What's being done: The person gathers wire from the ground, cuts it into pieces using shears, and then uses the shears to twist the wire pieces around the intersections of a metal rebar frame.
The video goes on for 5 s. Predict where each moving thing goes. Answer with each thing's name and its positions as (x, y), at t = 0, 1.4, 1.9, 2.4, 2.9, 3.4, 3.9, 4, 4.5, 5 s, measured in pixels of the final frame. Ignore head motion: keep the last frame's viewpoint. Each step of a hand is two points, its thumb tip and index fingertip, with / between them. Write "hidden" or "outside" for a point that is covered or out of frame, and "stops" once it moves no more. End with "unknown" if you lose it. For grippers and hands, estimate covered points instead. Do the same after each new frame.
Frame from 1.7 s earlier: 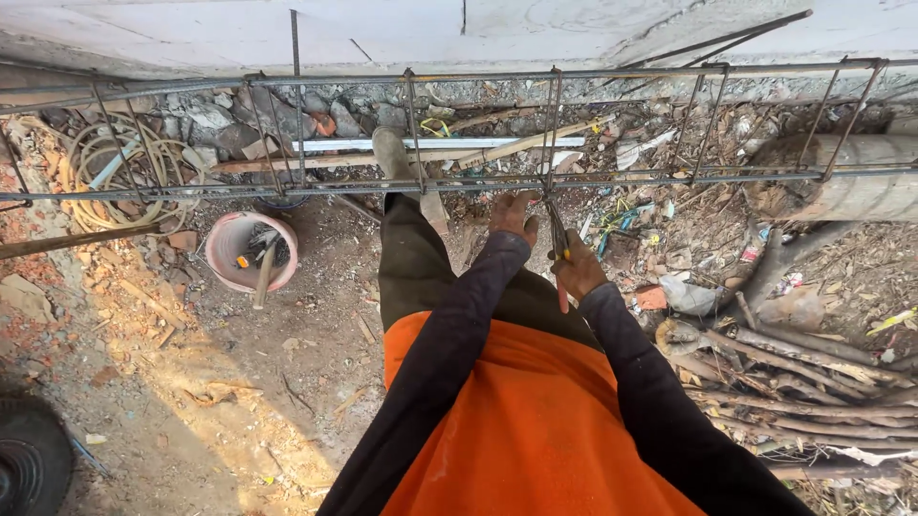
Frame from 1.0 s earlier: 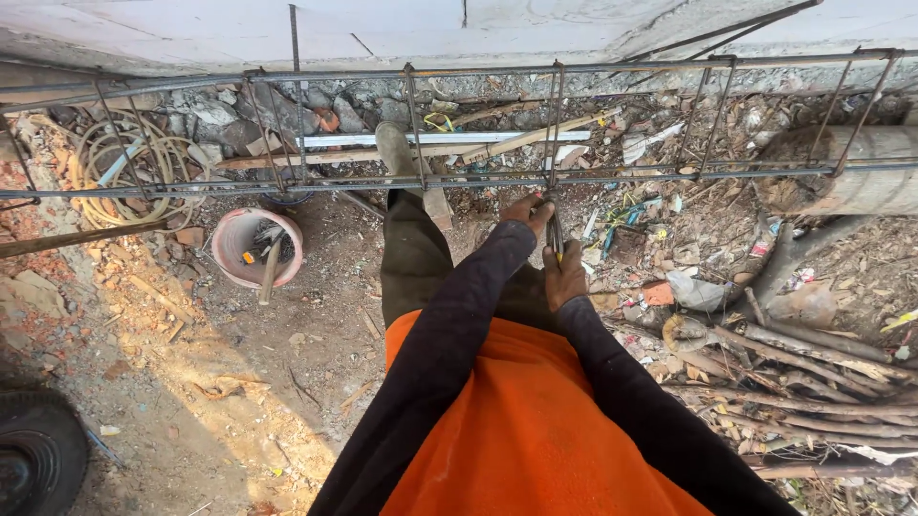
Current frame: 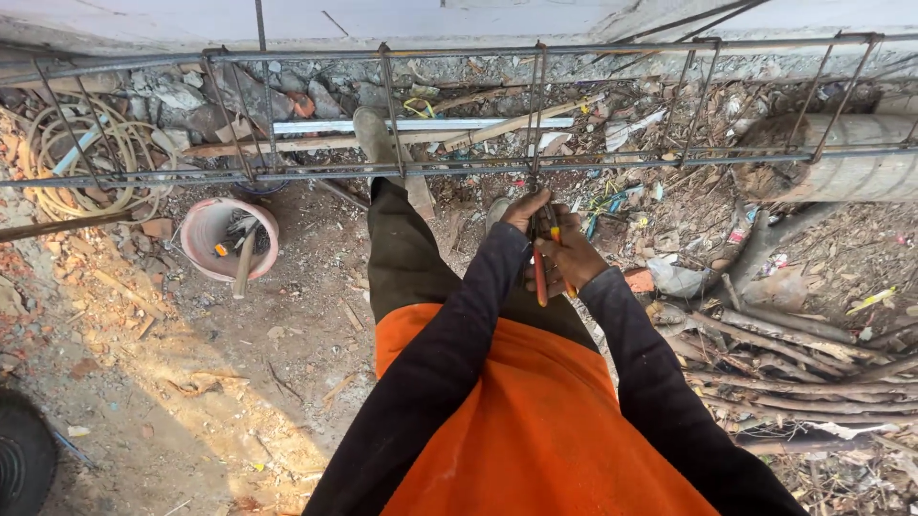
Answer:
pliers with red-orange handles: (546, 247) (562, 250) (561, 244) (551, 245) (552, 265) (556, 247) (547, 239) (550, 250) (547, 240) (545, 229)
left hand: (544, 190)/(552, 198) (556, 188)/(553, 207) (540, 172)/(544, 193) (534, 179)/(535, 203) (540, 191)/(532, 202) (547, 177)/(548, 190) (547, 179)/(547, 188) (541, 177)/(540, 192) (546, 183)/(547, 194) (522, 173)/(531, 178)
right hand: (540, 242)/(537, 247) (580, 246)/(569, 273) (615, 279)/(614, 272) (688, 352)/(680, 321) (562, 257)/(565, 248) (569, 248)/(554, 260) (561, 247)/(562, 254) (561, 250)/(565, 246) (556, 242)/(554, 246) (566, 226)/(553, 246)

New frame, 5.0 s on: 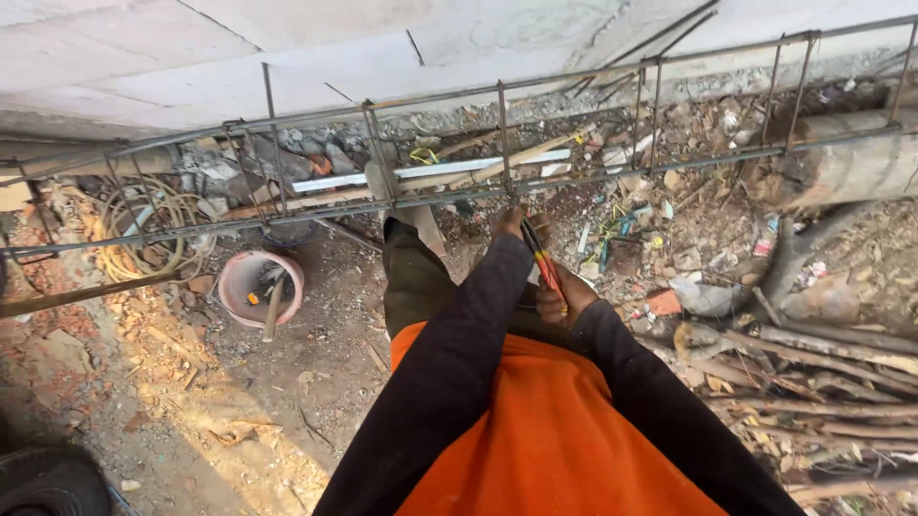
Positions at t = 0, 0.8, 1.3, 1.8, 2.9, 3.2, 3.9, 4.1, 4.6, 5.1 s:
pliers with red-orange handles: (538, 251) (532, 236) (537, 241) (540, 249) (488, 211) (428, 196) (517, 170) (541, 175) (621, 117) (709, 83)
left hand: (515, 198)/(525, 203) (512, 208)/(510, 196) (518, 211)/(514, 200) (516, 216)/(515, 207) (447, 123)/(458, 139) (328, 125)/(378, 130) (477, 112)/(500, 119) (500, 143)/(501, 151) (540, 156)/(538, 171) (517, 139)/(509, 140)
right hand: (554, 246)/(546, 267) (539, 254)/(548, 260) (538, 257)/(550, 255) (557, 253)/(537, 273) (540, 254)/(550, 215) (557, 239)/(555, 226) (517, 189)/(534, 144) (536, 193)/(554, 161) (611, 117)/(591, 113) (683, 115)/(692, 105)

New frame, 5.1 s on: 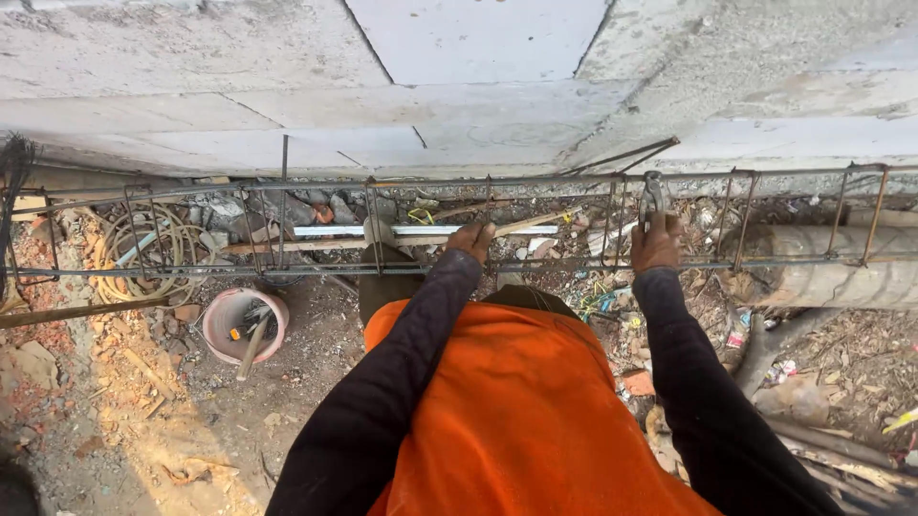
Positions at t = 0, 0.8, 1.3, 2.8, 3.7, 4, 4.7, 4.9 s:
pliers with red-orange handles: (654, 208) hidden hidden (629, 203) stops
thin piece of tie wire: hidden hidden hidden hidden (528, 221) (528, 196) stops
left hand: (492, 225)/(486, 223) (497, 203)/(498, 202) (495, 206)/(493, 196) (502, 216)/(501, 214) (512, 204)/(503, 204) (515, 204)/(510, 203) stops
right hand: (641, 226)/(649, 218) (518, 176)/(520, 177) (500, 180)/(504, 182) (531, 204)/(532, 211) (535, 224)/(548, 223) (535, 176)/(544, 184) (530, 189)/(538, 189) (528, 178)/(534, 181)

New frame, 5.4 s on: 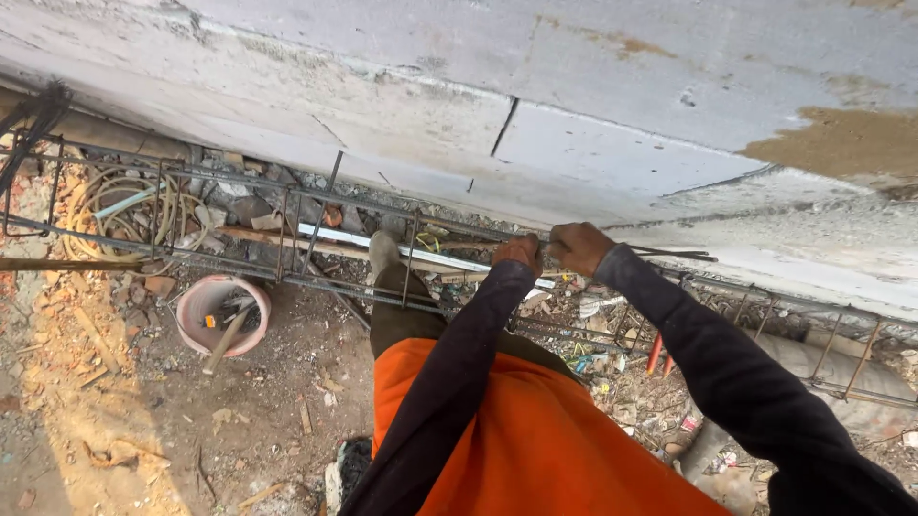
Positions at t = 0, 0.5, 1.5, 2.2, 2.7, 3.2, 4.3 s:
pliers with red-orange handles: (660, 351) (660, 351) (660, 351) (762, 313) (628, 348) (514, 296) (503, 282)
left hand: (539, 251)/(533, 249) (533, 252)/(531, 249) (533, 246)/(531, 242) (504, 258)/(528, 244) (506, 235)/(510, 212) (531, 234)/(519, 190) (603, 289)/(597, 266)
right hand: (551, 252)/(557, 254) (532, 285)/(537, 294) (491, 322)/(493, 303) (663, 319)/(689, 293) (654, 297)/(653, 282) (596, 258)/(594, 232) (601, 242)/(591, 216)

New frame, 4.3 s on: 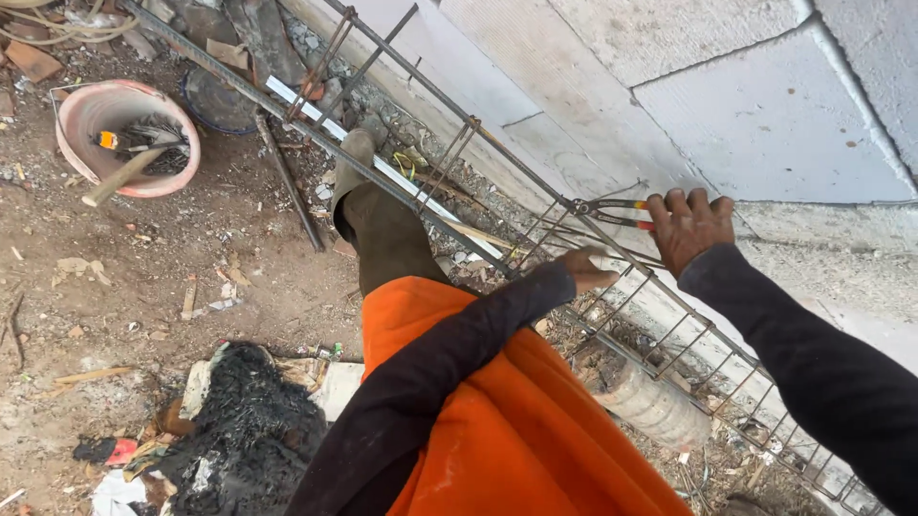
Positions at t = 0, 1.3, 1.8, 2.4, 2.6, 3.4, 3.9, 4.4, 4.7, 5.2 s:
pliers with red-orange handles: (628, 214) (568, 264) (595, 280) (605, 263) (598, 270) (614, 283) (630, 272) (640, 272) (639, 286) (639, 267)
left hand: (614, 280)/(611, 259) (537, 196)/(537, 221) (538, 185)/(533, 213) (577, 203)/(578, 222) (576, 195)/(563, 219) (558, 235)/(561, 229) (607, 222)/(611, 238) (600, 221)/(609, 240) (605, 226)/(613, 239) (599, 221)/(606, 234)
right hand: (655, 233)/(661, 206) (592, 309)/(586, 292) (606, 321)/(619, 299) (579, 272)/(573, 276) (597, 274)/(581, 287) (636, 329)/(646, 311) (638, 283)/(634, 292) (643, 290)/(660, 288) (648, 287)/(645, 283) (647, 280)/(667, 289)

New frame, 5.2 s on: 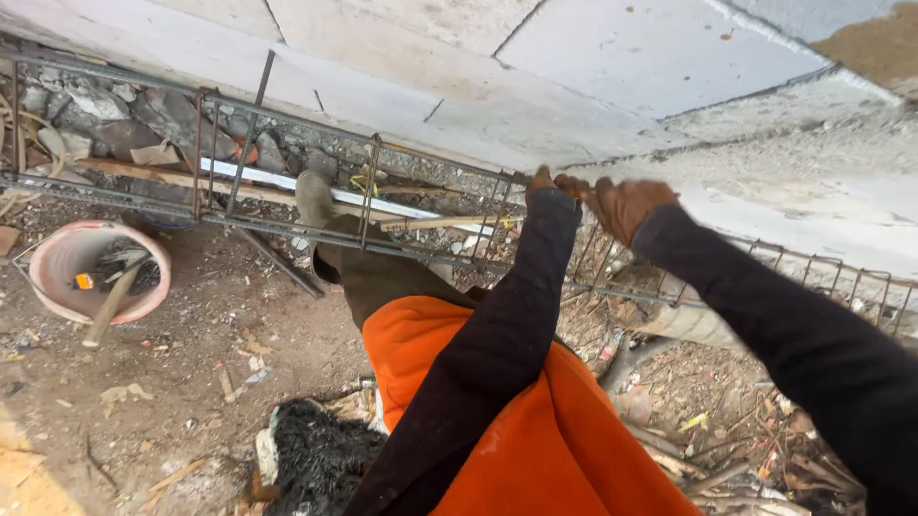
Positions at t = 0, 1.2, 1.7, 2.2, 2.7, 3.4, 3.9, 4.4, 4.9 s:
pliers with red-orange handles: (578, 192) (568, 200) (571, 208) (573, 202) (579, 195) (575, 201) (558, 185) (567, 189) (580, 197)
thin piece of tie wire: hidden hidden (521, 183) (519, 165) stops
left hand: (539, 168)/(551, 177) (533, 176)/(529, 181) (533, 182)/(533, 184) (536, 173)/(542, 169) (532, 174)/(549, 173) (531, 172)/(543, 171) (528, 168)/(557, 168) (530, 170)/(544, 166) (538, 175)/(547, 173)
right hand: (585, 200)/(611, 204) (581, 211)/(600, 206) (599, 215)/(613, 211) (593, 224)/(604, 212) (599, 206)/(603, 197) (593, 217)/(598, 202) (579, 195)/(583, 170) (569, 205)/(587, 172) (590, 184)/(599, 218)

